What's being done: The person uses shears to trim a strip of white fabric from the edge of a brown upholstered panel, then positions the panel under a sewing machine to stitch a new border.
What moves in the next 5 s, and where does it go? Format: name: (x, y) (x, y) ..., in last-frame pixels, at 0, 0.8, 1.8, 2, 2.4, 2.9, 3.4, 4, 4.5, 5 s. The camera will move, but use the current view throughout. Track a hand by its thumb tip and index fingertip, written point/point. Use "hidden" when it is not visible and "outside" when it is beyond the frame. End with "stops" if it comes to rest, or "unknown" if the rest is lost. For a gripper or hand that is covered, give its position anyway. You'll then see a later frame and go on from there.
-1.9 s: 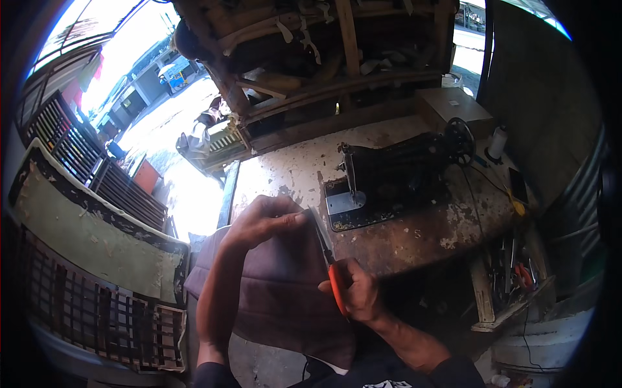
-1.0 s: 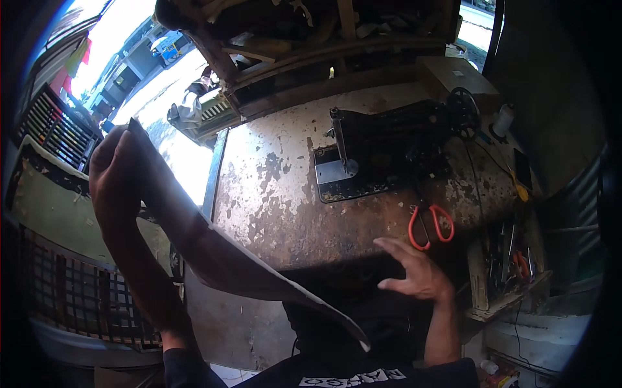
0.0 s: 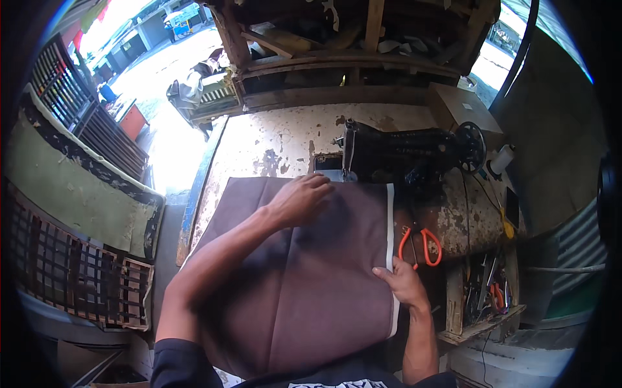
brown quilted upholstery panel: (296, 272) (310, 271) (309, 265) (309, 265) (308, 261) (309, 262) (309, 264) (305, 263) (305, 265) (299, 264)
left hand: (327, 204)/(332, 187) (342, 215)/(341, 190) (337, 211)/(343, 190) (329, 204)/(332, 197) (323, 198)/(328, 193) (339, 212)/(347, 195) (338, 212)/(347, 195) (336, 213)/(346, 197) (335, 213)/(346, 195) (331, 215)/(342, 197)
right hand: (373, 269)/(372, 265) (351, 180)/(353, 174) (351, 212)/(352, 210) (352, 214)/(352, 212) (353, 216)/(353, 214) (353, 217)/(354, 215) (470, 120)/(468, 118) (491, 166)/(490, 161) (374, 169)/(371, 169) (343, 161)/(337, 142)

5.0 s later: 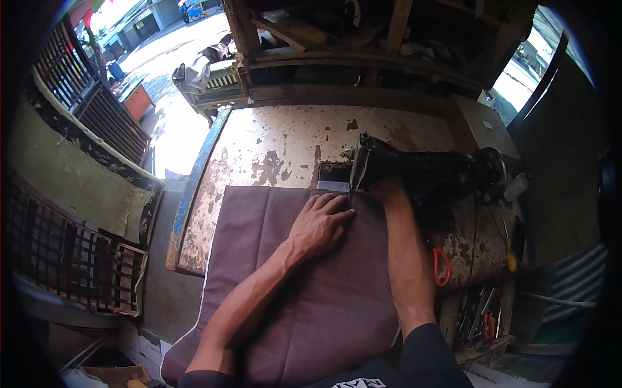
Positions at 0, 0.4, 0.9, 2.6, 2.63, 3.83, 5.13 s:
brown quilted upholstery panel: (299, 276) (307, 274) (307, 271) (311, 234) (310, 232) (317, 201) (331, 193)
left hand: (340, 229)/(354, 211) (345, 231)/(360, 212) (340, 259)/(346, 230) unknown
right hand: (359, 169)/(355, 148) (374, 164)/(370, 152) (356, 291)/(369, 263) (367, 226)/(372, 203) (367, 224)/(372, 201) (370, 183)/(370, 162) (368, 152)/(372, 137)

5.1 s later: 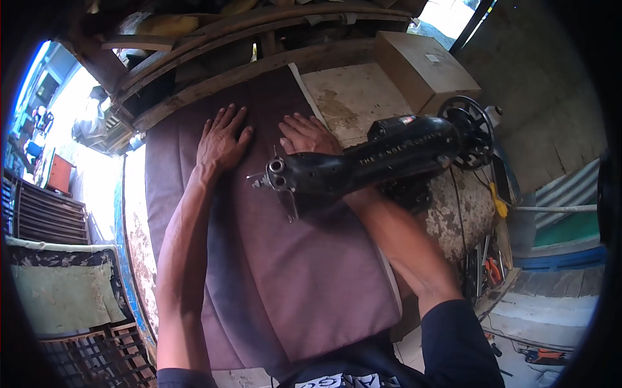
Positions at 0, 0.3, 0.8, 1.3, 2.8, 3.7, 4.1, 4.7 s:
brown quilted upholstery panel: (262, 213) (253, 224) (241, 238) (244, 228) (234, 186) (231, 179) (227, 179) (223, 173)
left hand: (248, 129)/(241, 107) (273, 218)/(259, 187) (251, 259)/(234, 229) (274, 231)/(258, 200) (257, 180)/(244, 151) (270, 210)/(261, 189) (293, 252)/(276, 216) (288, 240)/(271, 204)
right hand: (286, 148)/(283, 125) (310, 249)/(310, 216) (334, 260)/(338, 229) (301, 208)/(305, 183) (287, 166)/(285, 133) (302, 210)/(300, 189) (311, 237)/(309, 203) (310, 219)/(311, 188)

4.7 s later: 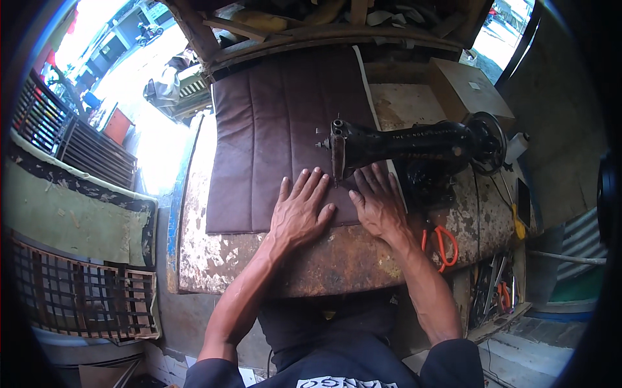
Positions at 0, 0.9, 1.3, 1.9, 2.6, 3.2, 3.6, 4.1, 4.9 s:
brown quilted upholstery panel: (292, 141) (290, 122) (290, 120) (290, 119) (288, 119) (270, 125) (224, 206) (234, 251) (237, 252)
orange-handled shears: (437, 236) (437, 236) (437, 236) (437, 236) (437, 236) (437, 236) (437, 236) (427, 231) (296, 234)
left hand: (330, 207)/(324, 175) (329, 180)/(319, 154) (323, 197)/(325, 175) (320, 205)/(329, 184) (318, 209)/(330, 186) (262, 169)/(257, 151) (249, 249)/(221, 233) (273, 208)/(266, 189) unknown
right hand: (353, 195)/(359, 171) (353, 173)/(358, 168) (350, 164)/(352, 155) (349, 169)/(347, 143) (348, 166)/(345, 143) (347, 155)/(350, 132) (389, 181)/(381, 179) (436, 250)/(440, 225) (298, 222)/(291, 228)

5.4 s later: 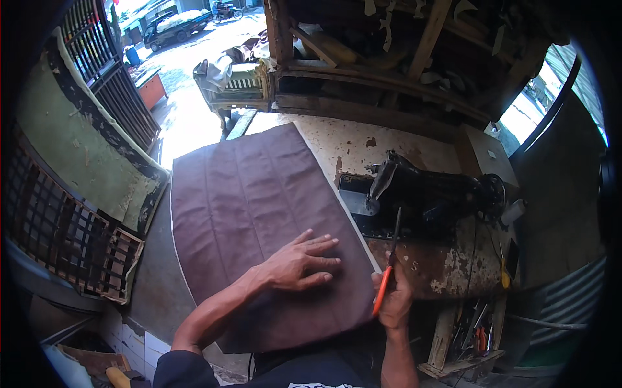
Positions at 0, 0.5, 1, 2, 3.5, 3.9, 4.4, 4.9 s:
brown quilted upholstery panel: (264, 238) (269, 211) (271, 215) (272, 216) (271, 223) (271, 227) (271, 235) (269, 240)
orange-handled shears: (389, 270) (369, 296) (357, 340) (345, 327) (338, 318) (339, 317) stops
left hand: (320, 274)/(334, 253) (297, 211)/(292, 188) (320, 303)/(338, 281) (322, 309)/(338, 286) (310, 340)/(328, 323) (307, 348)/(326, 334) (305, 362)/(325, 348) (299, 372)/(320, 360)
right hand: (371, 273)/(385, 254) (357, 310)/(378, 292) (347, 351)/(353, 345) (332, 337)/(340, 334) (327, 326)/(331, 327) (327, 324)/(330, 327) (326, 323)/(328, 331) (325, 320)/(330, 323)

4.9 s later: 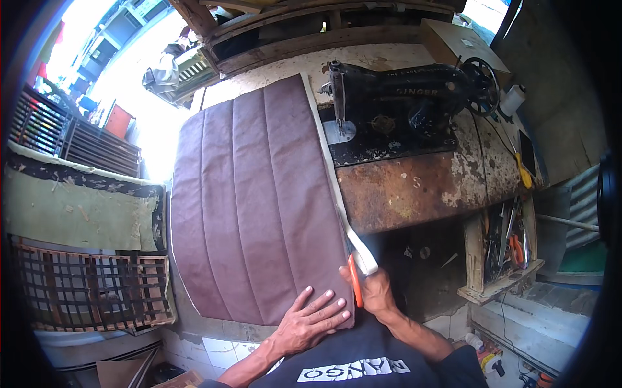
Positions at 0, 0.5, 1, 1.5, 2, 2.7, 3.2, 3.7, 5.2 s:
brown quilted upholstery panel: (259, 206) (255, 216) (255, 222) (254, 230) (256, 240) (253, 247) (260, 247) (260, 251) hidden
orange-handled shears: (351, 258) (345, 256) (346, 258) (342, 253) (340, 244) (340, 245) (346, 257) (348, 255) (355, 249)
left hand: (331, 332)/(347, 314) (318, 344)/(334, 331) (292, 343)/(313, 341) (289, 343)/(305, 348) (290, 344)/(305, 350) (304, 196)/(300, 171) (326, 218)/(315, 180) (331, 240)/(322, 199) unknown
right hand: (337, 271)/(346, 271) (332, 269)/(343, 267) (333, 269)/(343, 273) (328, 267)/(338, 269) (329, 255)/(336, 262) (331, 254)/(339, 267) (332, 267)/(341, 272) (334, 266)/(344, 274) (348, 256)/(347, 268)

